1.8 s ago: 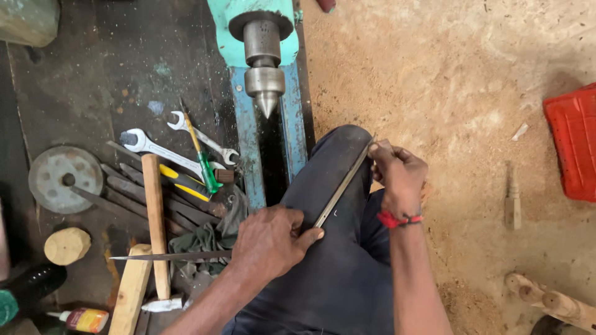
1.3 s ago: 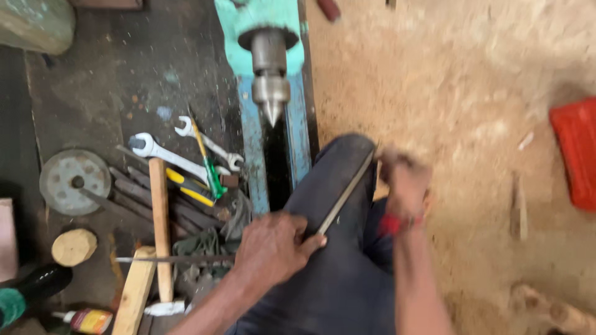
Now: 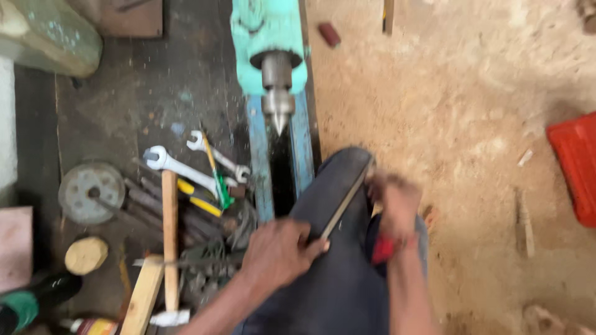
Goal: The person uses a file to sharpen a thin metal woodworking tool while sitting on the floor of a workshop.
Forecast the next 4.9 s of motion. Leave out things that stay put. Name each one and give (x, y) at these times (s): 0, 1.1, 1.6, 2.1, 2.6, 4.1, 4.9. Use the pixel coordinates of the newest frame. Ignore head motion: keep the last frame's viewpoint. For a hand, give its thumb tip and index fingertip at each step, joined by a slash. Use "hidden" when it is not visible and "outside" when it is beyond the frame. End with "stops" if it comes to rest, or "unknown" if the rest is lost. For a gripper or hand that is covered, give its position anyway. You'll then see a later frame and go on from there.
thin pointed metal tool: (345, 205) (352, 182) (353, 181) (351, 190) (347, 195) (342, 183) (405, 174)
small reddish sharpening stone: (376, 182) (369, 187) (352, 212) (364, 186) (368, 164) (428, 149) (464, 207)
left hand: (327, 249)/(298, 252) (332, 232)/(325, 219) (329, 231)/(324, 219) (327, 239)/(323, 227) (324, 240)/(319, 228) (319, 245)/(311, 220) (362, 234)/(362, 218)
right hand: (380, 166)/(379, 172) (363, 179)/(366, 184) (350, 209)/(350, 208) (360, 179)/(361, 187) (361, 160)/(365, 163) (431, 144)/(428, 145) (458, 213)/(460, 199)

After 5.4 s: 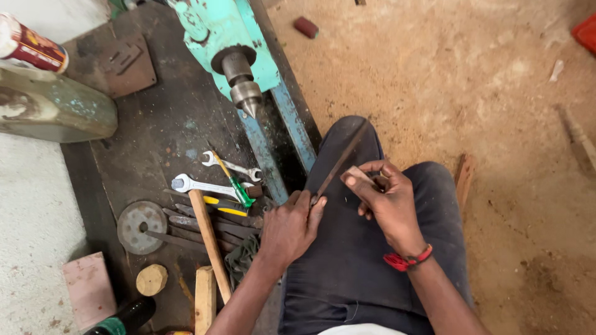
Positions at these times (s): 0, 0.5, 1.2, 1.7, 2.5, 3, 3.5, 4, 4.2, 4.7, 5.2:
thin pointed metal tool: (339, 165) (347, 149) (299, 128) (293, 111) (243, 164) (253, 152) (247, 157) (245, 142) (253, 149) (247, 140) (252, 136)
small reddish sharpening stone: (363, 178) (355, 170) (347, 160) (404, 145) (369, 163) (278, 211) (256, 191) (253, 208) (241, 127) (253, 202) (269, 160)
left hand: (322, 202)/(308, 207) (325, 190)/(313, 195) (292, 158)/(286, 162) (299, 168)/(295, 164) (261, 214)/(263, 213) (270, 212)/(263, 214) (256, 217)/(256, 202) (260, 225)/(251, 200) (261, 217)/(262, 201) (254, 203)/(248, 185) (262, 215)/(256, 190)
right hand: (350, 178)/(355, 174) (344, 171)/(349, 162) (338, 162)/(339, 155) (396, 147)/(398, 136) (361, 165)/(362, 151) (265, 219)/(270, 209) (249, 187)/(264, 192) (239, 209)/(266, 209) (234, 136)/(265, 148) (234, 188)/(270, 198) (265, 154)/(295, 167)

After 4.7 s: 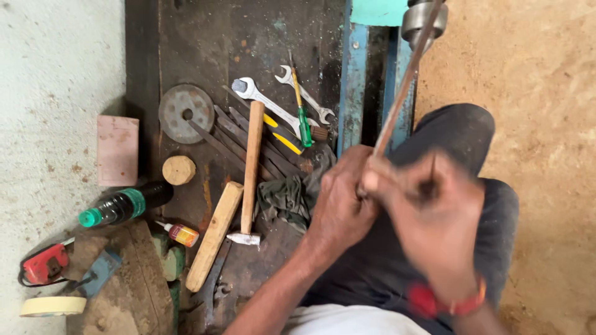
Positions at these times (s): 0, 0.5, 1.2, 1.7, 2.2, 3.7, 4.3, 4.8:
thin pointed metal tool: (400, 98) (407, 95) (400, 116) (398, 126) (396, 127) (395, 102) (401, 95) (410, 67)
small reddish sharpening stone: (391, 174) (407, 131) (400, 180) (431, 86) (427, 83) (406, 85) (383, 183) (405, 99)
left hand: (368, 170)/(374, 148) (371, 186)/(381, 157) (376, 179)/(383, 150) (388, 168)/(384, 156) (320, 175)/(298, 139) (372, 168)/(366, 162) (370, 180)/(371, 162) (383, 142)/(374, 146)
right hand: (378, 150)/(412, 178) (407, 122)/(436, 151) (406, 156)/(422, 181) (414, 87)/(411, 115) (410, 77)/(401, 88) (396, 93)/(405, 117) (368, 157)/(392, 170) (400, 99)/(425, 131)

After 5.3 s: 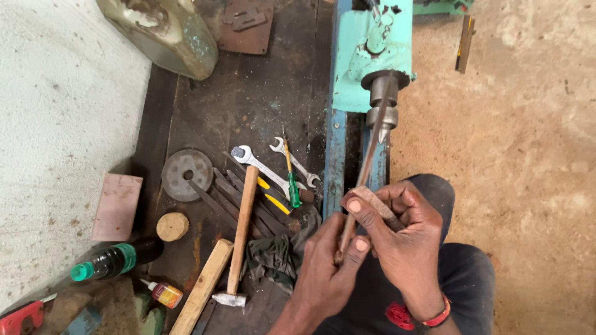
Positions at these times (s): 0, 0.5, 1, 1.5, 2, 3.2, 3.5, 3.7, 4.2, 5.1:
thin pointed metal tool: (368, 163) (358, 169) (362, 161) (369, 163) (365, 165) (365, 151) (366, 153) (370, 152) (379, 152) (349, 173)
small reddish sharpening stone: (376, 206) (367, 213) (357, 202) (364, 209) (379, 153) (353, 189) (360, 203) (364, 188) (371, 192) (365, 234)
left hand: (367, 236)/(351, 235) (360, 228)/(350, 196) (342, 234)/(344, 225) (346, 229)/(344, 223) (345, 228)/(342, 228) (342, 225)/(341, 211) (343, 226)/(348, 199) (348, 225)/(347, 211) (356, 222)/(355, 206) (340, 233)/(338, 233)
right hand: (358, 201)/(370, 205) (350, 209)/(359, 211) (352, 197)/(363, 199) (366, 201)/(371, 211) (370, 163)/(387, 178) (346, 205)/(363, 216) (358, 217)/(366, 225) (362, 207)/(370, 214) (365, 202)/(373, 205) (347, 232)/(358, 229)

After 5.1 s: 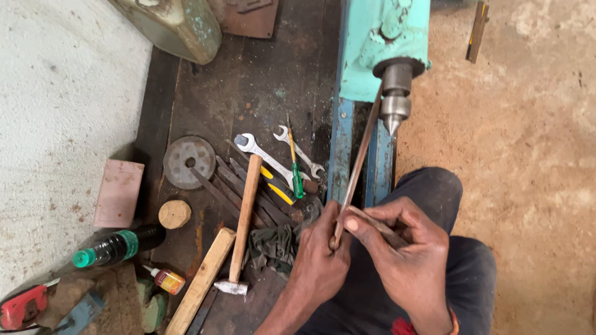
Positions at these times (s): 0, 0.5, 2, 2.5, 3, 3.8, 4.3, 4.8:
thin pointed metal tool: (359, 163) (361, 141) (367, 142) (365, 139) (370, 153) (367, 141) (367, 149) (368, 147)
small reddish sharpening stone: (373, 224) (362, 213) (365, 186) (365, 179) (371, 190) (385, 159) (371, 229) (391, 158)
left hand: (347, 222)/(344, 223) (346, 212)/(344, 200) (358, 213)/(360, 189) (364, 212)/(359, 195) (369, 218)/(364, 193) (363, 217)/(353, 210) (371, 214)/(359, 209) (367, 219)/(355, 211)
right hand: (355, 222)/(366, 220) (345, 210)/(354, 209) (357, 179)/(365, 188) (356, 170)/(366, 182) (359, 172)/(374, 187) (372, 169)/(379, 179) (371, 212)/(374, 218) (381, 166)/(385, 174)

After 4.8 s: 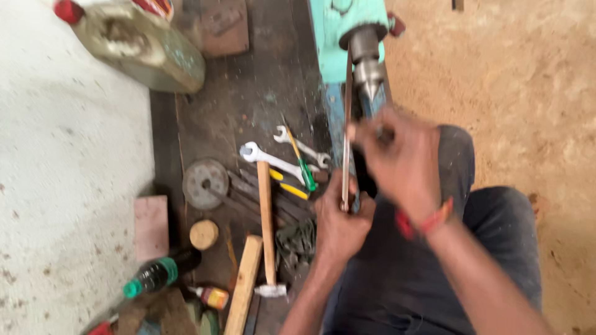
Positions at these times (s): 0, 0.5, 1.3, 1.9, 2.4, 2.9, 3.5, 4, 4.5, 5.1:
thin pointed metal tool: (347, 128) (349, 132) (338, 132) (332, 129) (338, 128) (345, 133) (339, 124) (344, 119) (351, 107) (353, 107)
small reddish sharpening stone: (367, 132) (392, 116) (343, 99) (346, 100) (348, 106) (361, 111) (387, 89) (353, 150) (342, 151) (341, 160)
left hand: (365, 197)/(351, 192) (370, 189)/(351, 194) (350, 179)/(340, 189) (343, 180)/(329, 191) (348, 182)/(335, 190) (353, 188)/(340, 192) (350, 184)/(337, 188) (354, 185)/(344, 178) (335, 171)/(336, 164) (344, 159)/(336, 157)
right hand: (359, 142)/(367, 149) (386, 101)/(397, 105) (337, 105)/(335, 89) (339, 103)/(340, 94) (339, 108)/(340, 96) (358, 110)/(353, 102) (372, 78)/(375, 72) (355, 145)/(362, 145) (354, 156)/(356, 150) (358, 156)/(347, 141)

